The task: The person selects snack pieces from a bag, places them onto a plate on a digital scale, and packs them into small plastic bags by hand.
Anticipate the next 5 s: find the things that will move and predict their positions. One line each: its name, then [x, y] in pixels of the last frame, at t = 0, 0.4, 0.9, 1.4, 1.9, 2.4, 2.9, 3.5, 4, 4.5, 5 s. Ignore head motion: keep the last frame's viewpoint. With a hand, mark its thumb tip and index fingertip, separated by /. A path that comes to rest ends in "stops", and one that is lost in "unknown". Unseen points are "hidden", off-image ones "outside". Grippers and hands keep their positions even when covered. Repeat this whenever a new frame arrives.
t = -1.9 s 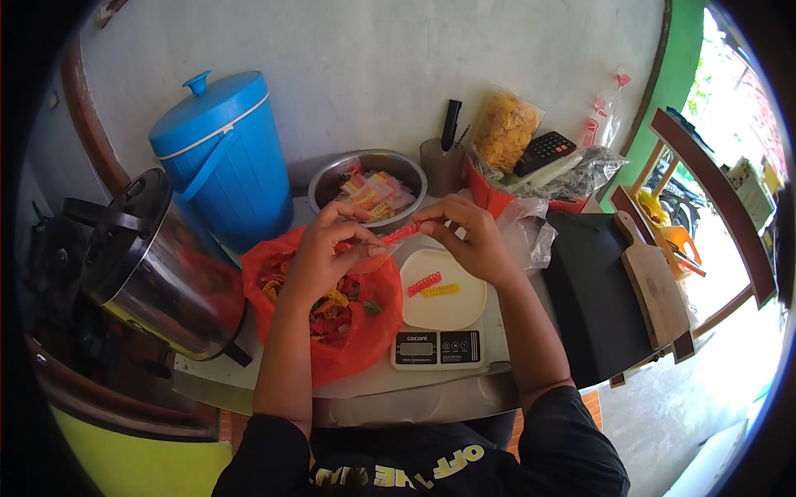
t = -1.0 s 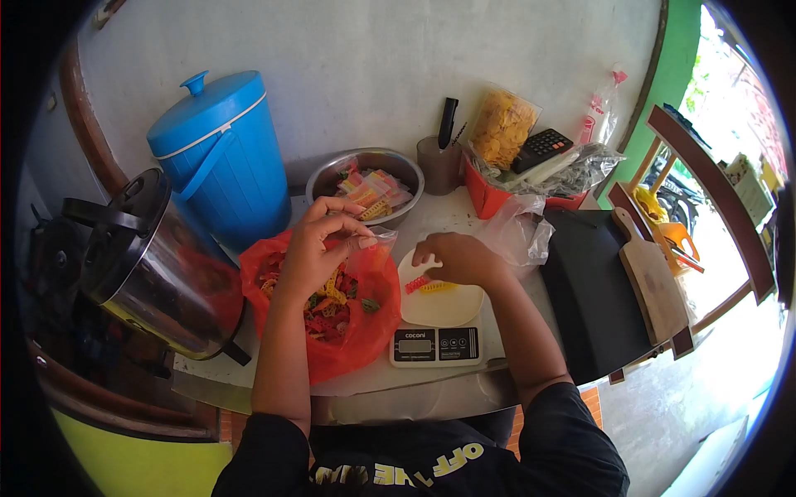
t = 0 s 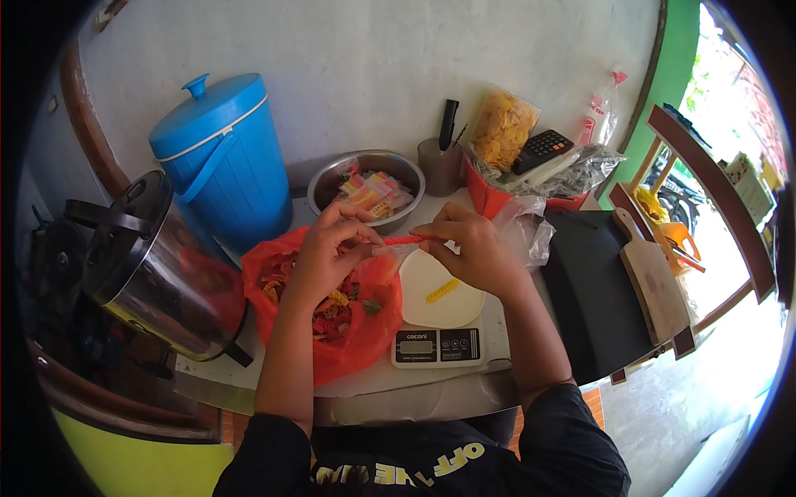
small clear zip bag: [377, 261] [383, 269] [383, 273] [385, 272] [376, 255] [380, 251] [388, 259] [390, 272] [395, 260] [390, 257] [400, 246]
yellow lattice snack strip: [442, 291] [442, 291] [442, 291] [442, 291] [442, 291] [426, 220] [409, 239] [407, 243] [393, 261] [387, 261] [398, 249]
left hand: [381, 249]/[378, 240] [385, 255]/[382, 248] [385, 258]/[387, 249] [382, 250]/[385, 245] [367, 236]/[363, 228] [365, 235]/[367, 228] [373, 245]/[379, 240] [383, 253]/[389, 245] [388, 248]/[389, 239] [387, 242]/[384, 237] [405, 243]/[398, 216]
right hand: [427, 245]/[418, 229] [438, 253]/[426, 243] [416, 255]/[421, 239] [405, 260]/[401, 250] [452, 288]/[441, 267] [443, 229]/[432, 215] [434, 238]/[417, 229] [411, 244]/[416, 230] [410, 260]/[408, 244] [411, 264]/[405, 245] [425, 247]/[421, 231]

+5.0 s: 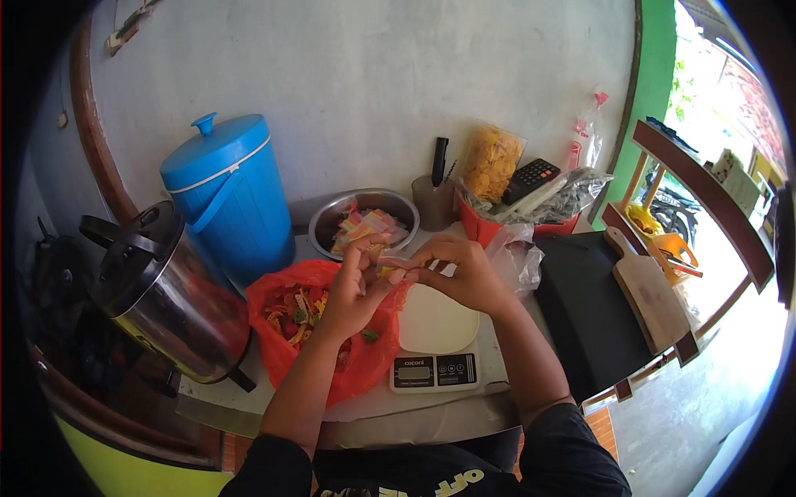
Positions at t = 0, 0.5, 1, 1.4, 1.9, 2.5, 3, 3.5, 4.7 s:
small clear zip bag: [392, 273] [400, 279] [407, 290] [407, 294] [398, 297] [397, 299] [399, 279] [413, 299] hidden
yellow lattice snack strip: [386, 272] [389, 288] [398, 301] [401, 306] hidden hidden [392, 289] [403, 299] hidden
left hand: [396, 270]/[390, 247] [383, 267]/[382, 264] [392, 274]/[384, 275] [394, 277]/[390, 277] [392, 272]/[386, 270] [391, 276]/[388, 275] [408, 292]/[394, 255] [289, 233]/[278, 200] [299, 238]/[280, 199]
right hand: [415, 275]/[411, 260] [413, 268]/[419, 257] [415, 275]/[423, 264] [415, 280]/[417, 268] [405, 282]/[408, 271] [409, 281]/[412, 272] [415, 273]/[417, 262] [424, 275]/[417, 275] [516, 246]/[515, 234]

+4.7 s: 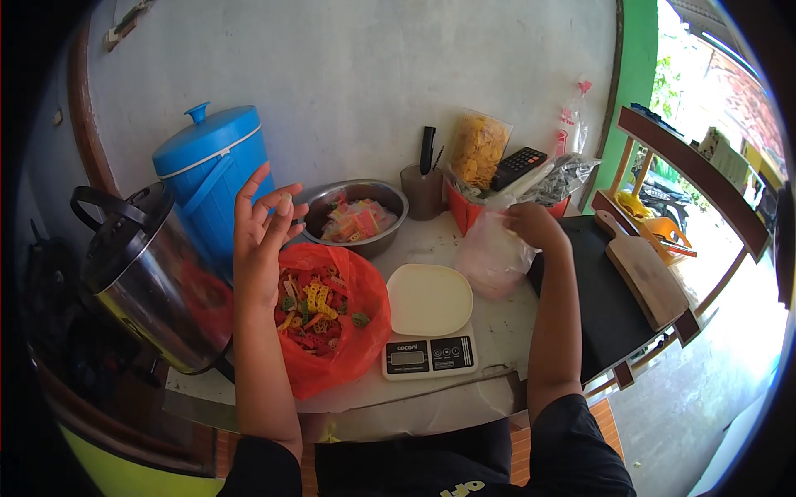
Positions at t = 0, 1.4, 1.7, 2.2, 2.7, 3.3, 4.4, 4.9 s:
small clear zip bag: hidden [394, 256] [352, 241] [248, 228] [232, 231] [315, 256] [228, 250] [246, 248]
wide yellow lattice snack piece: hidden hidden hidden hidden hidden hidden [335, 286] [446, 284]
left hand: [286, 197]/[270, 167] [374, 248]/[370, 241] [338, 222]/[339, 220] [233, 210]/[236, 206] [212, 210]/[214, 192] [316, 238]/[307, 210] [219, 220]/[208, 200] [239, 218]/[225, 197]
right hand: [506, 226]/[504, 216] [412, 247]/[409, 223] [427, 269]/[420, 250] [347, 298]/[337, 283] [347, 284]/[342, 268] [400, 219]/[406, 206] [333, 297]/[322, 277] [341, 309]/[327, 296]

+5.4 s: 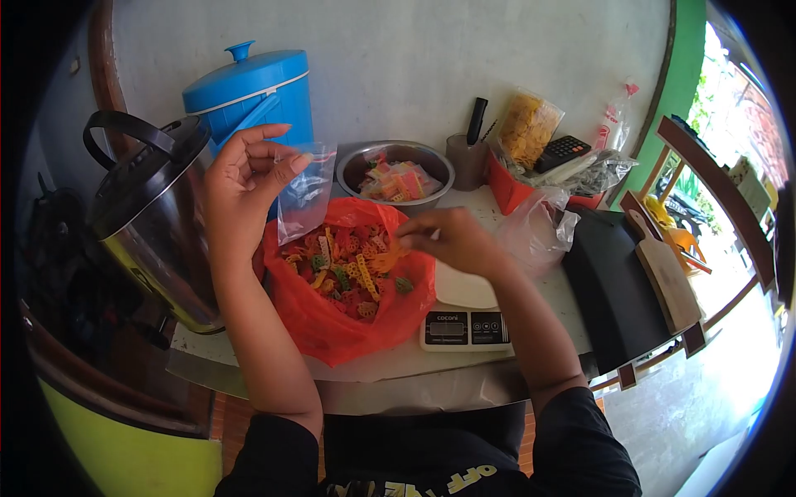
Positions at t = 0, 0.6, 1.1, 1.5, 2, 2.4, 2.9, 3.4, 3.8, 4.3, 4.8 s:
small clear zip bag: [306, 193] [383, 201] [412, 174] [328, 161] [318, 167] [316, 167] [358, 180] [401, 189] [420, 192] [431, 206] [437, 204]
wide yellow lattice snack piece: [490, 257] [490, 257] [490, 257] [490, 257] [490, 257] [490, 257] [490, 257] [490, 257] [493, 207] [465, 182] [461, 186]
orange wheel snack piece: [388, 258] [464, 261] [464, 261] [452, 257] hidden hidden hidden hidden hidden hidden hidden
left hand: [304, 158]/[287, 130] [393, 175]/[374, 141] [410, 163]/[407, 150] [317, 136]/[308, 128] [313, 136]/[305, 127] [309, 135]/[302, 128] [357, 141]/[350, 142] [408, 173]/[398, 158] [432, 189]/[419, 166] [437, 197]/[434, 174] [441, 199]/[437, 185]
right hand: [407, 245]/[402, 235] [520, 214]/[516, 203] [495, 238]/[491, 224] [469, 268]/[459, 250] [391, 274]/[376, 257] [388, 285]/[383, 277] [500, 238]/[494, 226] [487, 265]/[478, 245] [501, 206]/[501, 191] [478, 189]/[484, 169] [474, 195]/[489, 183]

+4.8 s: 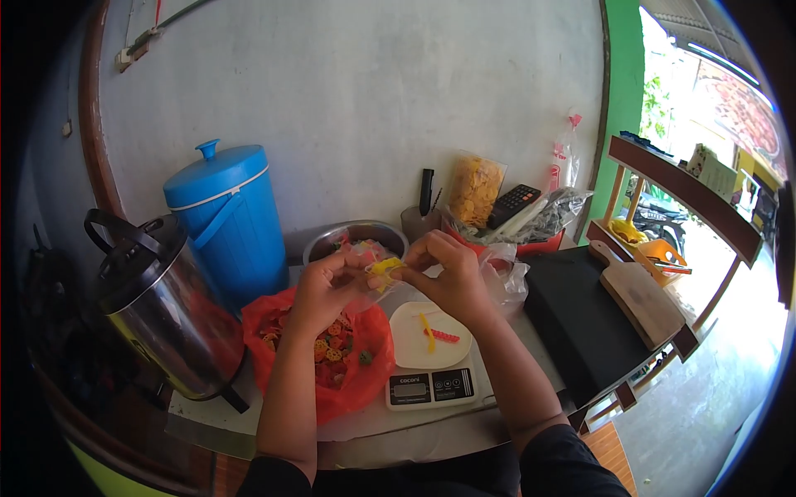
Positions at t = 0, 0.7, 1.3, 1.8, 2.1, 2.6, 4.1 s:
small clear zip bag: [372, 285] [372, 288] [358, 276] [362, 276] [365, 275] [367, 278] [380, 281]
wide yellow lattice snack piece: [386, 267] [372, 297] [353, 290] [353, 293] [355, 294] [357, 298] [384, 302]
long yellow lattice snack strip: [427, 333] [427, 333] [427, 333] [422, 284] [417, 238] [382, 267] [381, 286]
left hand: [374, 280]/[371, 267] [374, 268]/[376, 265] [348, 251]/[348, 249] [362, 264]/[354, 256] [365, 269]/[354, 254] [365, 266]/[360, 256] [371, 258]/[370, 257]
right hand: [399, 274]/[411, 260] [396, 282]/[403, 268] [430, 313]/[434, 295] [421, 273]/[416, 259] [435, 235]/[446, 214] [400, 263]/[404, 250] [410, 263]/[405, 255]

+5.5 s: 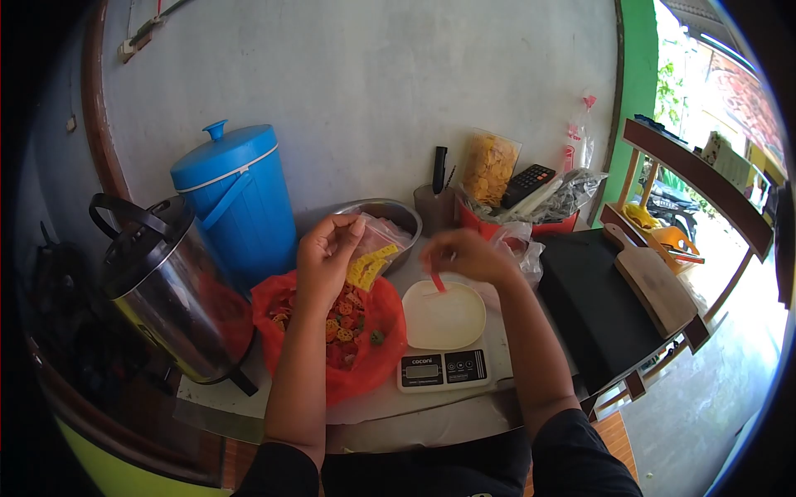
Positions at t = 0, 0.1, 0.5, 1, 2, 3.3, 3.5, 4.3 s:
small clear zip bag: [376, 252] [375, 256] [378, 250] [383, 262] [393, 254] [400, 263] [403, 260] [404, 267]
red lattice snack piece: [435, 276] [431, 242] [412, 227] [375, 258] [382, 263] [385, 273] stops
wide yellow lattice snack piece: [364, 276] [363, 278] [371, 267] [378, 282] [398, 270] [405, 277] [409, 275] [412, 282]
left hand: [360, 223]/[362, 224] [364, 225]/[364, 222] [376, 239]/[369, 225] [380, 234]/[378, 227] [391, 234]/[389, 231] [394, 241]/[387, 245] [394, 243]/[387, 244] [393, 247]/[386, 250]
right hand: [431, 271]/[423, 256] [439, 227]/[437, 218] [434, 221]/[439, 211] [406, 250]/[408, 235] [418, 242]/[422, 210] [406, 248]/[408, 241] [410, 245]/[414, 237] [405, 252]/[410, 243]

